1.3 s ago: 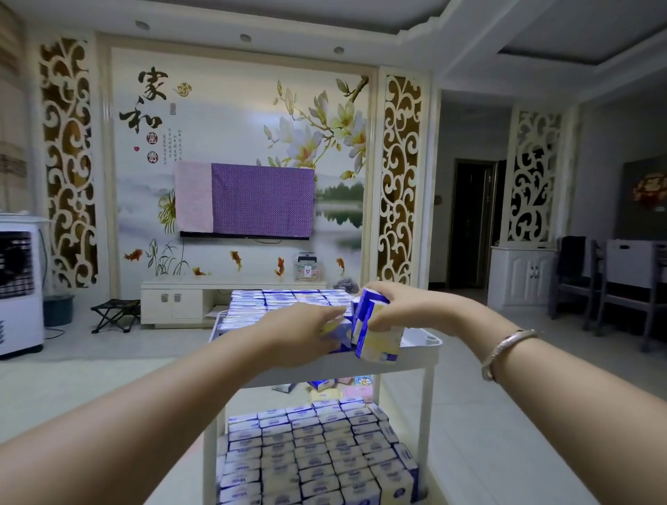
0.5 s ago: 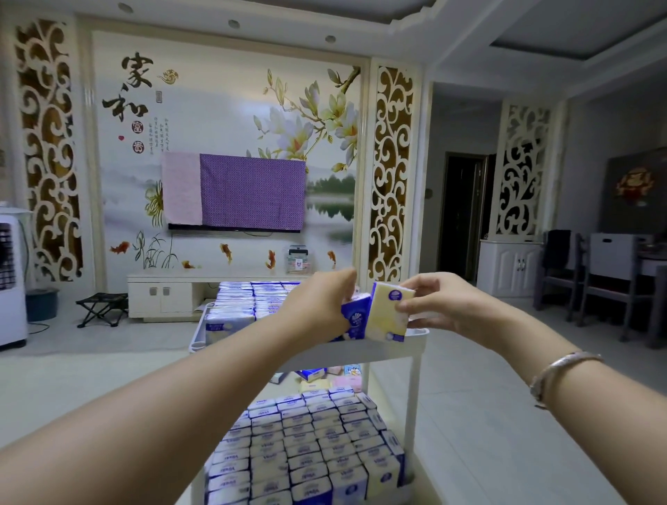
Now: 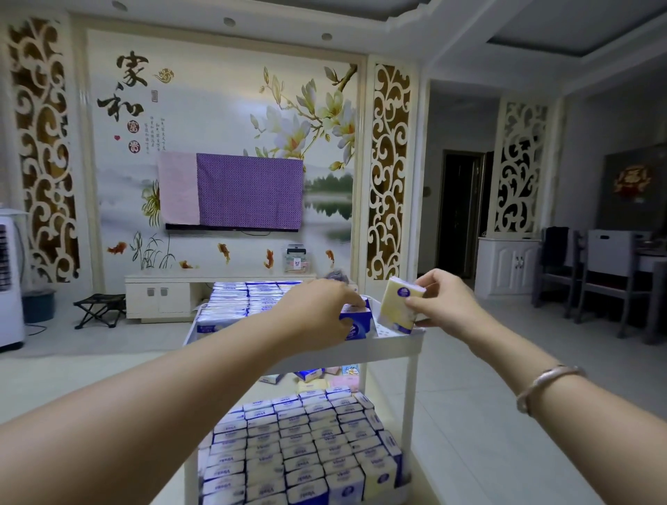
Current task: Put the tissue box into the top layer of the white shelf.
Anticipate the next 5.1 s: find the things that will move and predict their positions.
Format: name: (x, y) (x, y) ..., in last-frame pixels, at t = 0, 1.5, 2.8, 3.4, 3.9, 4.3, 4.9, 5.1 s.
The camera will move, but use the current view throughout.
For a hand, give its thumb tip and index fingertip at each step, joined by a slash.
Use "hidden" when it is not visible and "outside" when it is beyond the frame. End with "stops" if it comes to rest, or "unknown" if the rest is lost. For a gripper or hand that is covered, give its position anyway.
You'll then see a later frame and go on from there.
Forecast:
yellow and blue tissue pack: (399, 305) hidden (213, 290) stops
dark blue tissue pack: (356, 324) (172, 320) stops
pale green and blue tissue pack: hidden hidden hidden hidden (277, 366) (291, 359) (328, 358) (318, 354)
blue and white tissue pack: hidden hidden hidden hidden (297, 366) (298, 365) (317, 326) (300, 314)
lavender and blue tissue pack: hidden hidden hidden (326, 349) (319, 355) (320, 361) (348, 315) (340, 306)
left hand: (347, 316)/(368, 298) (349, 281)/(347, 275) (234, 354)/(265, 310) (313, 350)/(300, 351) (304, 362)/(264, 368) (301, 366)/(278, 359) (323, 335)/(324, 323) (306, 326)/(316, 316)
right hand: (407, 300)/(413, 293) (385, 299)/(389, 283) (269, 326)/(268, 336) (343, 368)/(338, 358) (316, 362)/(317, 355) (309, 369)/(319, 353) (329, 335)/(342, 299) (313, 312)/(331, 284)

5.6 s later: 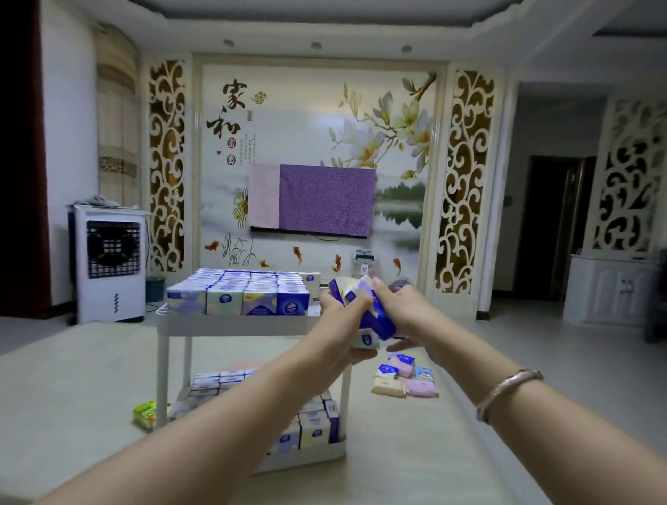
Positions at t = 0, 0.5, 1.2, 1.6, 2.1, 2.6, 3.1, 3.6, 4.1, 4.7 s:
pale green and blue tissue pack: (364, 333) (349, 287) (333, 280) hidden hidden hidden hidden hidden hidden hidden
blue and white tissue pack: (347, 293) (338, 266) (334, 273) hidden hidden hidden hidden hidden hidden hidden
lavender and blue tissue pack: (378, 312) (355, 290) (337, 282) (311, 280) (312, 283) (320, 293) hidden hidden hidden hidden
blue and cream tissue pack: (387, 371) (387, 371) (387, 371) (387, 371) (387, 371) (387, 371) (387, 371) (383, 368) (358, 352) (382, 331)
orange and blue tissue pack: (353, 353) (353, 353) (353, 353) (353, 353) (353, 353) (353, 353) (353, 353) (353, 353) (360, 351) (372, 332)
orange and lavender tissue pack: (403, 359) (403, 359) (403, 359) (403, 359) (403, 359) (403, 359) (403, 359) (399, 357) (394, 355) (406, 339)
left hand: (375, 295)/(356, 292) (347, 256)/(337, 254) (291, 264)/(294, 258) (287, 276)/(293, 275) (290, 276)/(293, 283) (386, 299)/(397, 299) (388, 369)/(376, 365) (387, 371)/(374, 367) (361, 361)/(355, 355) (389, 338)/(380, 343)
right hand: (372, 276)/(385, 297) (345, 281)/(339, 278) (347, 295)/(342, 277) (310, 297)/(326, 270) (315, 301)/(335, 273) (423, 348)/(414, 335) (418, 364)/(413, 357) (398, 356)/(405, 348) (401, 358)/(399, 344) (407, 342)/(413, 334)

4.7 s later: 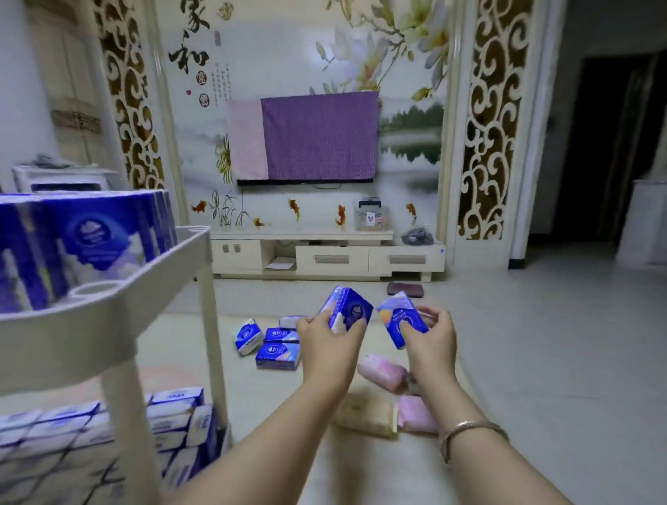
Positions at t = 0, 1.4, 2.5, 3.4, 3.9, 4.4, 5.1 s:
blue and cream tissue pack: (349, 309) hidden outside hidden hidden hidden hidden
orange and blue tissue pack: (333, 309) hidden (4, 192) hidden hidden hidden hidden
orange and lavender tissue pack: (402, 318) hidden outside (4, 258) (1, 259) stops

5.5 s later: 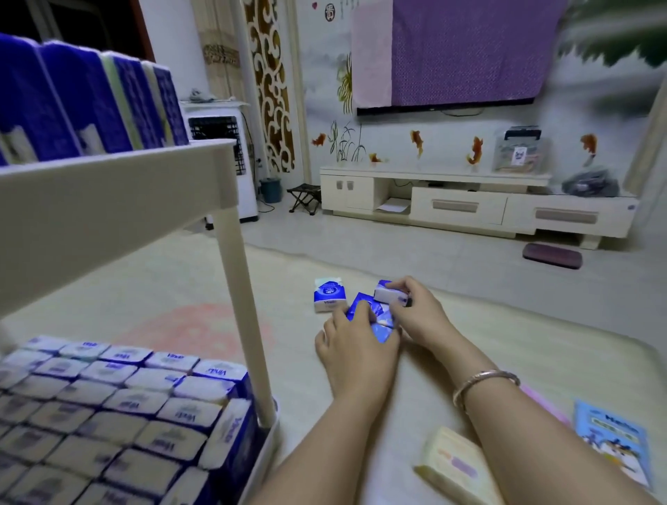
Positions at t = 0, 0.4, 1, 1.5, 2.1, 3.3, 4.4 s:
blue tissue pack with yellow corner: (367, 308) (382, 309) outside hidden hidden hidden hidden
lavender and blue tissue pack: (391, 294) (443, 308) outside hidden hidden hidden hidden
left hand: (391, 323)/(373, 319) (402, 316)/(356, 312) unknown
right hand: (400, 307)/(384, 291) (446, 298)/(448, 302) outside unknown

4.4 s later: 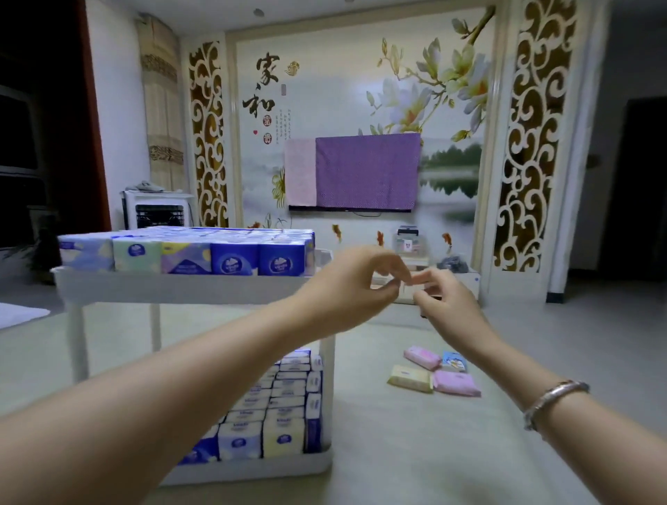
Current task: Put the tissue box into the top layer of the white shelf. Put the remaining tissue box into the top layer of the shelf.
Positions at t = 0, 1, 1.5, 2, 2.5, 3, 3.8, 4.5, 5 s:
yellow wipes packet: (411, 379) (423, 384) (305, 214) (70, 204) (119, 217) (113, 225) (122, 232) hidden hidden
pink wipes packet: (455, 383) (446, 379) (372, 237) (178, 184) (142, 204) (130, 219) hidden hidden hidden
left hand: (395, 281)/(412, 280) (428, 394)/(409, 379) (320, 211)/(306, 198) (69, 189)/(92, 208) (123, 211)/(139, 228) (119, 222)/(129, 207) (135, 263)/(142, 232) (265, 200)/(291, 185) (405, 286)/(426, 288)
right hand: (414, 291)/(404, 284) (434, 374)/(439, 376) (368, 208)/(365, 216) (168, 163)/(191, 168) (139, 192)/(150, 191) (122, 216)/(120, 204) (142, 229)/(139, 227) (309, 208)/(300, 206) (435, 311)/(424, 312)

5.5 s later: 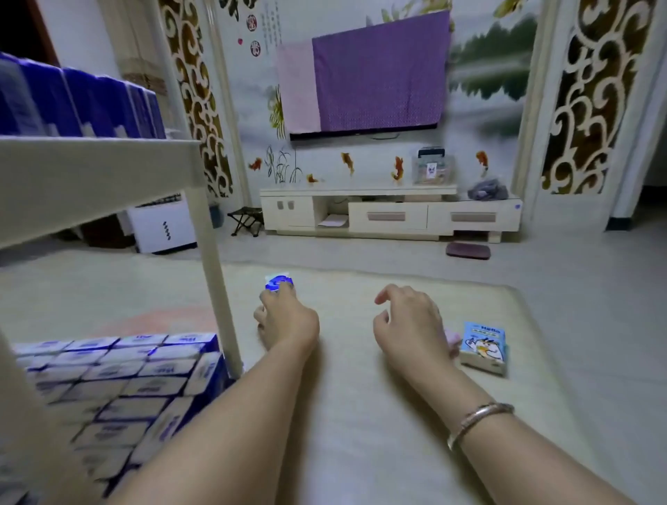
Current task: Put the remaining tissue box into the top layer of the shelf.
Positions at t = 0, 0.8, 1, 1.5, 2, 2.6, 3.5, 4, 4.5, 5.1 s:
mint and blue tissue pack: (278, 284) (325, 316) (355, 313) (236, 110) (130, 117) outside hidden hidden hidden hidden
pink and white wipes packet: (451, 342) (375, 316) (404, 319) hidden outside hidden (457, 206) hidden outside hidden
white tiered shelf cart: (89, 302) (89, 302) (89, 302) (89, 302) (89, 302) (5, 360) (159, 339) (157, 329) stops
left hand: (290, 313)/(289, 291) (323, 320)/(311, 307) (360, 314)/(328, 296) unknown
right hand: (390, 313)/(377, 297) (368, 326)/(377, 310) (391, 302)/(402, 288) (287, 93)/(260, 82) (100, 1)/(112, 28) outside (349, 117)/(370, 135) unknown

